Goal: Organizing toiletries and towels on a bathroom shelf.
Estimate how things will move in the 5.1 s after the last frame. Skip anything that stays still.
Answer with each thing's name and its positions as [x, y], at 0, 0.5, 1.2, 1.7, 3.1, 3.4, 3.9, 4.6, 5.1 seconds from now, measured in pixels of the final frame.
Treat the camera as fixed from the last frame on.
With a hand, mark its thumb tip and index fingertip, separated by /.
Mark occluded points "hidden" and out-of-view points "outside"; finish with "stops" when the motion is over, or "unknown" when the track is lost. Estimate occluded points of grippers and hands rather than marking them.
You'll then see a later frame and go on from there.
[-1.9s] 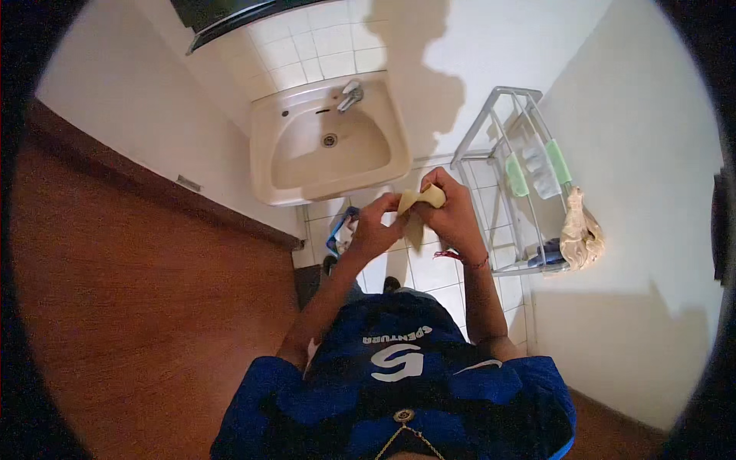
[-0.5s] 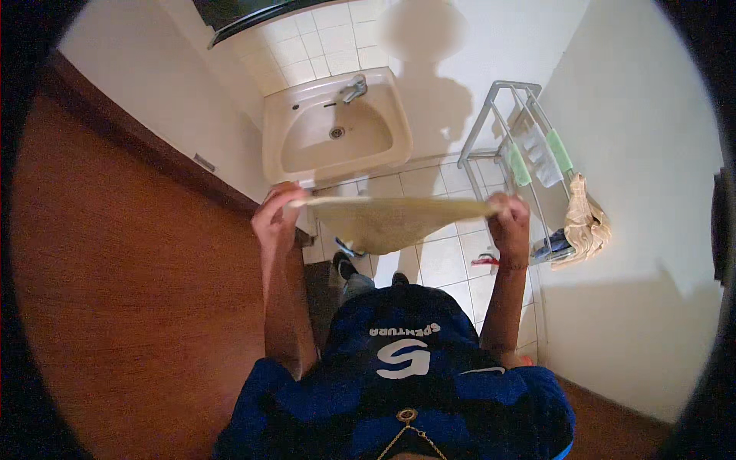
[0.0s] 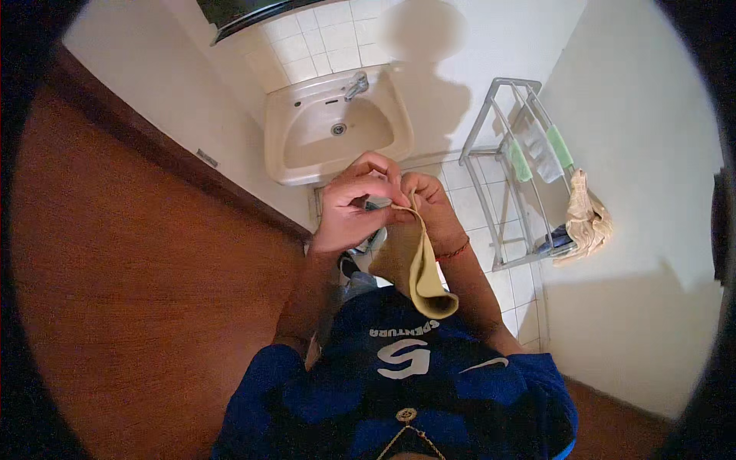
yellow cloth: [419, 262] [411, 249] [399, 189] [380, 175] [389, 228] [387, 227] [375, 257] [374, 265] [372, 236]
left hand: [409, 217]/[402, 203] [412, 216]/[413, 193] [373, 163]/[365, 154] [323, 124]/[320, 125] [360, 215]/[353, 208] [363, 231]/[348, 219] [370, 269]/[372, 265] [377, 281]/[372, 276] [376, 247]/[365, 247]
right hand: [406, 198]/[402, 205] [404, 201]/[400, 198] [391, 208]/[414, 174] [421, 135]/[414, 129] [413, 220]/[409, 212] [406, 231]/[402, 225] [397, 251]/[394, 247] [390, 250]/[392, 248] [379, 232]/[376, 227]

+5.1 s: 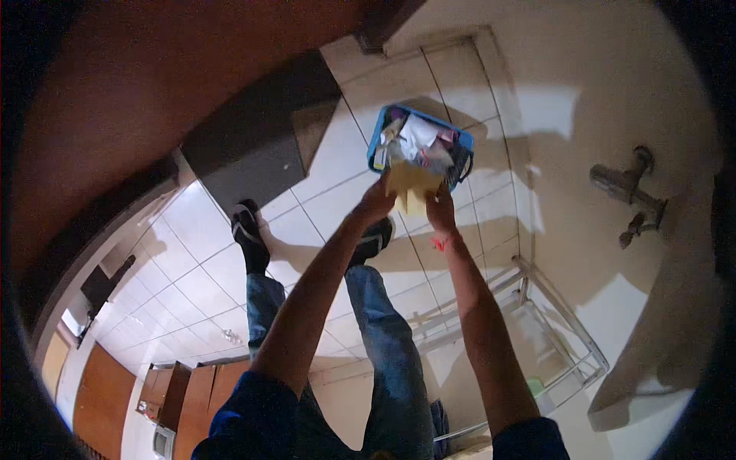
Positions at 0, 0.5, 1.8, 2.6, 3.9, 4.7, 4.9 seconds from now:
yellow cloth: [413, 186] [389, 162] [377, 187] stops
blue plastic basket: [420, 147] [420, 147] [412, 174] [409, 199] stops
clear bag of cotton pads with red stripe: [420, 156] [420, 156] [420, 156] [414, 215] hidden hidden hidden
left hand: [390, 189]/[384, 162] [375, 167]/[365, 146] [354, 261]/[353, 254] [365, 224]/[363, 223] [372, 374]/[385, 326] unknown
right hand: [420, 187]/[427, 174] [401, 209]/[408, 180] [393, 231]/[397, 207] [412, 198]/[415, 194] [426, 356]/[418, 346] unknown

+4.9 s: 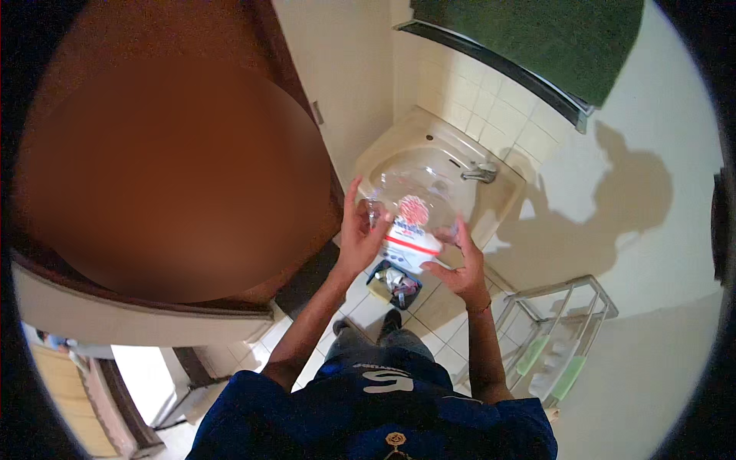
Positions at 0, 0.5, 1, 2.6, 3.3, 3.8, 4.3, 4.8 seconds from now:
clear bag of cotton pads with red stripe: [411, 230] [454, 216] [462, 183] [468, 63] [473, 69] [470, 62] [473, 61] [467, 58]
left hand: [390, 216]/[361, 178] [430, 246]/[465, 195] [427, 189]/[446, 156] [446, 71]/[431, 36] [442, 74]/[430, 44] [445, 68]/[428, 40] [447, 68]/[428, 35] [446, 67]/[416, 27]
right hand: [425, 262]/[459, 211] [462, 245]/[488, 203] [468, 230]/[504, 175] [466, 79]/[491, 75] [465, 82]/[489, 74] [475, 80]/[492, 82] [470, 79]/[495, 77] [476, 91]/[514, 84]

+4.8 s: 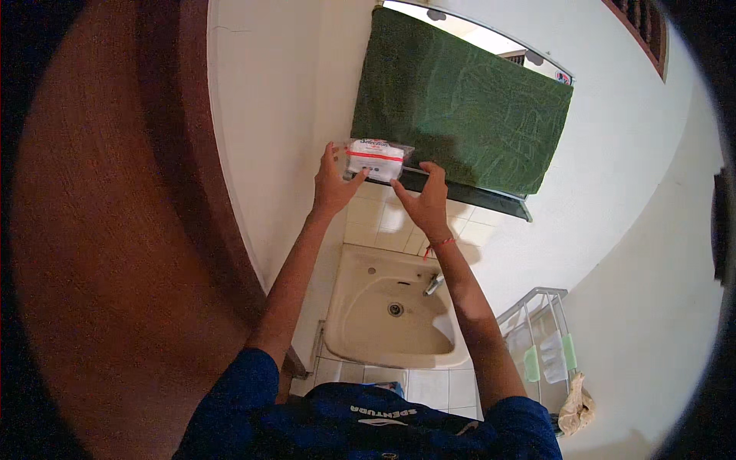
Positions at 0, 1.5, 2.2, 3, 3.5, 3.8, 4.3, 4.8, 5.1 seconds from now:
clear bag of cotton pads with red stripe: [375, 160] [344, 128] stops
clear baby oil bottle with white cap: hidden hidden hidden [375, 393] [375, 393] [375, 391] [379, 392] [375, 404] [387, 413]
left hand: [367, 172]/[334, 143] [400, 361]/[399, 342] [388, 436]/[376, 425] [390, 436]/[390, 440] [384, 422]/[385, 425] [385, 421]/[387, 423] [384, 407]/[383, 409] [384, 407]/[385, 410] [388, 415]/[392, 419]
right hand: [398, 184]/[425, 166] [462, 409]/[462, 405] [468, 434]/[467, 431] [393, 430]/[396, 430] [393, 391]/[391, 388] [386, 390]/[382, 389] [388, 393]/[387, 389] [383, 416]/[378, 400] [392, 428]/[396, 411]

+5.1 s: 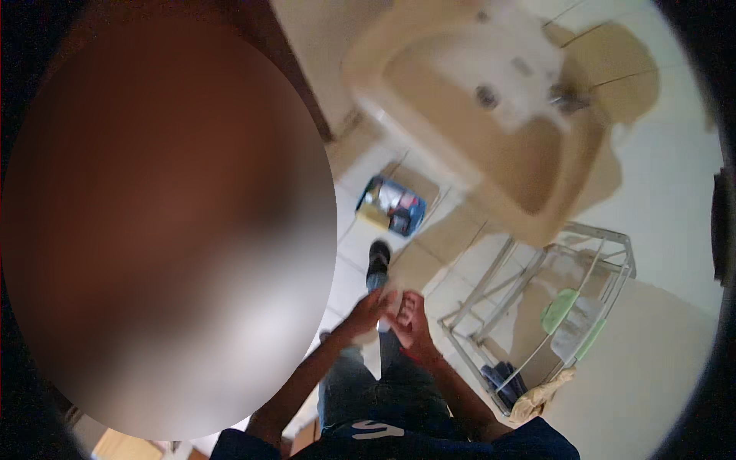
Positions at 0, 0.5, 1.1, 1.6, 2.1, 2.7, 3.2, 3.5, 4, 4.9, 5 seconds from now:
clear baby oil bottle with white cap: [393, 302] [527, 257] hidden hidden hidden hidden hidden hidden hidden hidden hidden
pink tube with white cap: [407, 200] [407, 200] [407, 200] [407, 200] [407, 200] [407, 200] [407, 200] [407, 200] [407, 200] [426, 188] [428, 184]
left hand: [392, 294]/[394, 296] [488, 256]/[484, 190] unknown
right hand: [388, 317]/[405, 293] [480, 250]/[494, 211] unknown

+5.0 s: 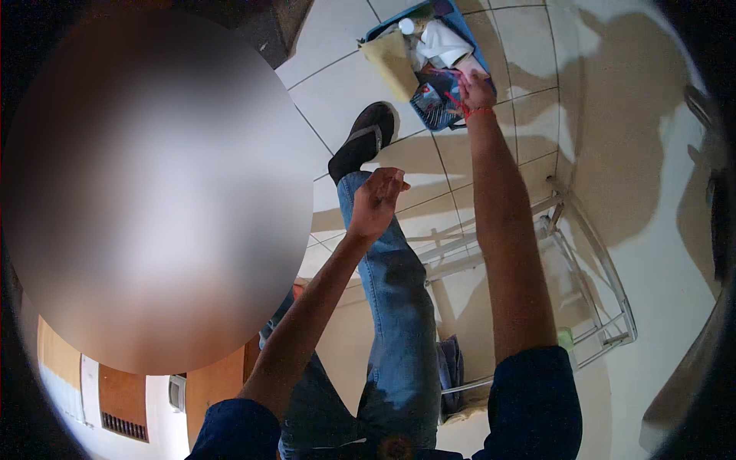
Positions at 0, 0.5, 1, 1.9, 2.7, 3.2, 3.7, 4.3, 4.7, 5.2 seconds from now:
pink tube with white cap: [468, 67] [459, 227] [451, 381] hidden hidden hidden hidden hidden hidden hidden
left hand: [386, 178]/[386, 176] [374, 212]/[364, 171] [403, 331]/[398, 304] outside/[559, 457] unknown
right hand: [450, 76]/[455, 72] [462, 240]/[463, 229] [465, 360]/[468, 344] unknown

